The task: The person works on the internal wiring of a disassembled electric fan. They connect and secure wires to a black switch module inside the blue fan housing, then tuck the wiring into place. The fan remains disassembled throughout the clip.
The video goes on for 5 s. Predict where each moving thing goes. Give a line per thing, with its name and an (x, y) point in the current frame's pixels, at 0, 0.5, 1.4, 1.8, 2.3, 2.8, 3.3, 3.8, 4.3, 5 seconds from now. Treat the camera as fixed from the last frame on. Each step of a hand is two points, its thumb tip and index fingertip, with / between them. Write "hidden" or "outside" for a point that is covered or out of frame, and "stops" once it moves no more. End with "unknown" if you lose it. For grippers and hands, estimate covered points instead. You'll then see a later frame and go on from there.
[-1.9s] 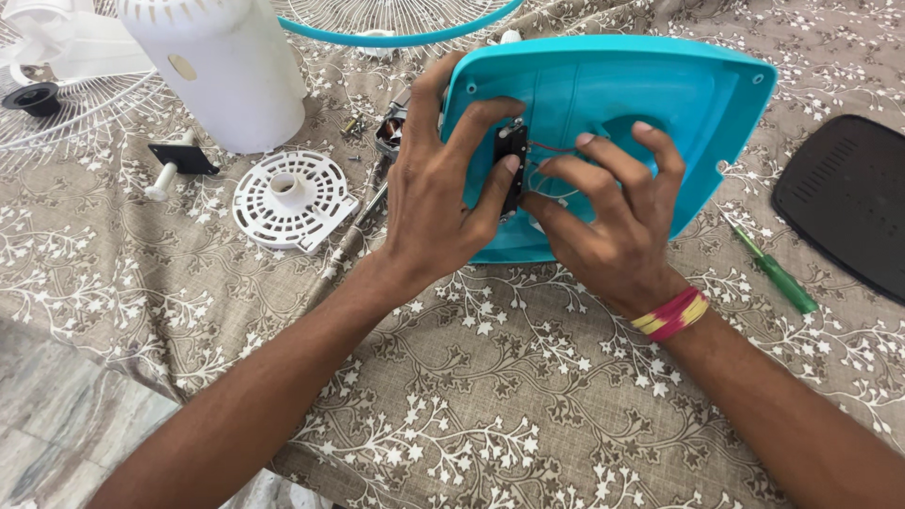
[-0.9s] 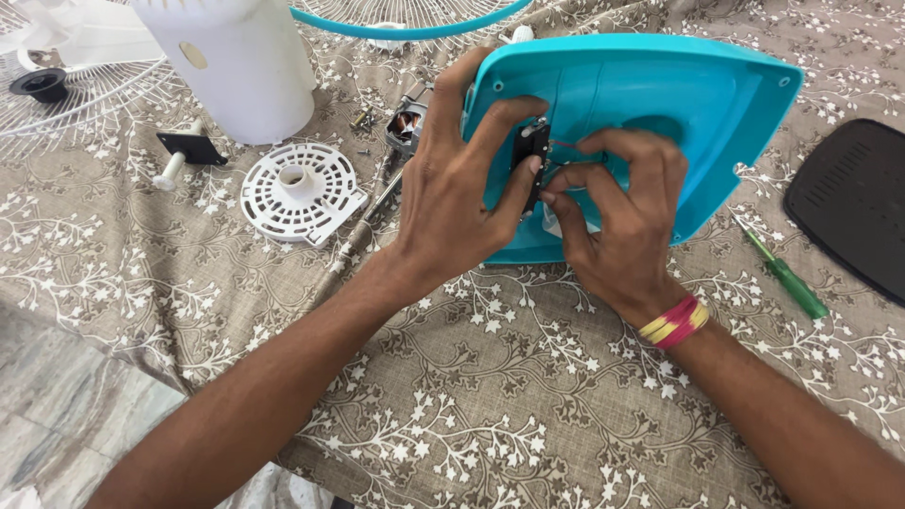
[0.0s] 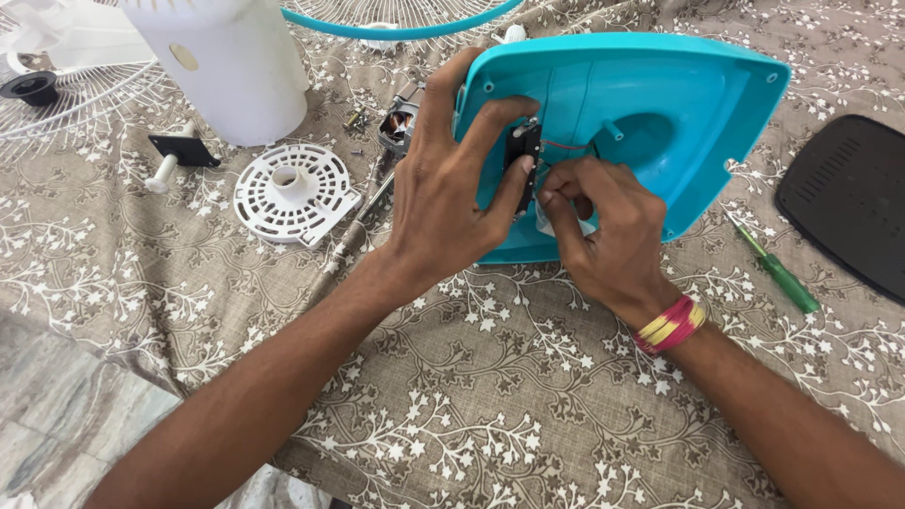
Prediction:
thin white wire: (554, 173) (556, 173) (550, 192) (551, 195) (548, 180) (549, 179) (547, 181) (548, 176) (547, 184) (552, 195)

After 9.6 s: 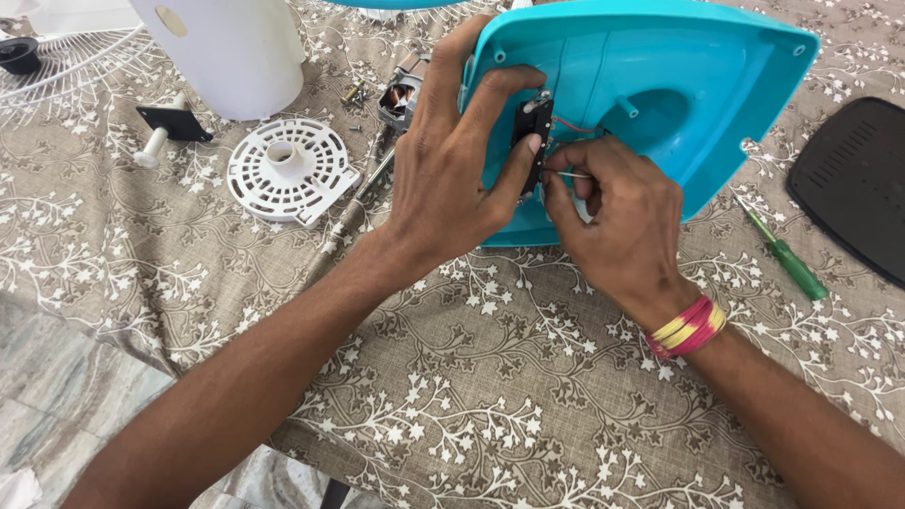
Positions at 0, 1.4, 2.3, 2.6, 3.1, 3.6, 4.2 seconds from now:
blue fan base housing: (633, 113) (637, 112) (639, 120) (649, 116) (652, 118) (665, 105) (676, 107)
green screwdriver: (785, 253) (785, 253) (785, 253) (790, 248) (797, 243) (732, 225) (647, 227)
thin white wire: (566, 174) (569, 174) (600, 173) stops
left hand: (527, 139)/(527, 92) (531, 140)/(529, 90) (538, 181)/(544, 75) (564, 186)/(484, 27) (545, 201)/(532, 101) (576, 190)/(551, 118) (593, 185)/(567, 119)
right hand: (551, 180)/(558, 170) (554, 179)/(559, 172) (614, 174)/(612, 178) (726, 188)/(740, 190) (773, 255)/(802, 214) (732, 243)/(716, 219) (638, 240)/(634, 214)

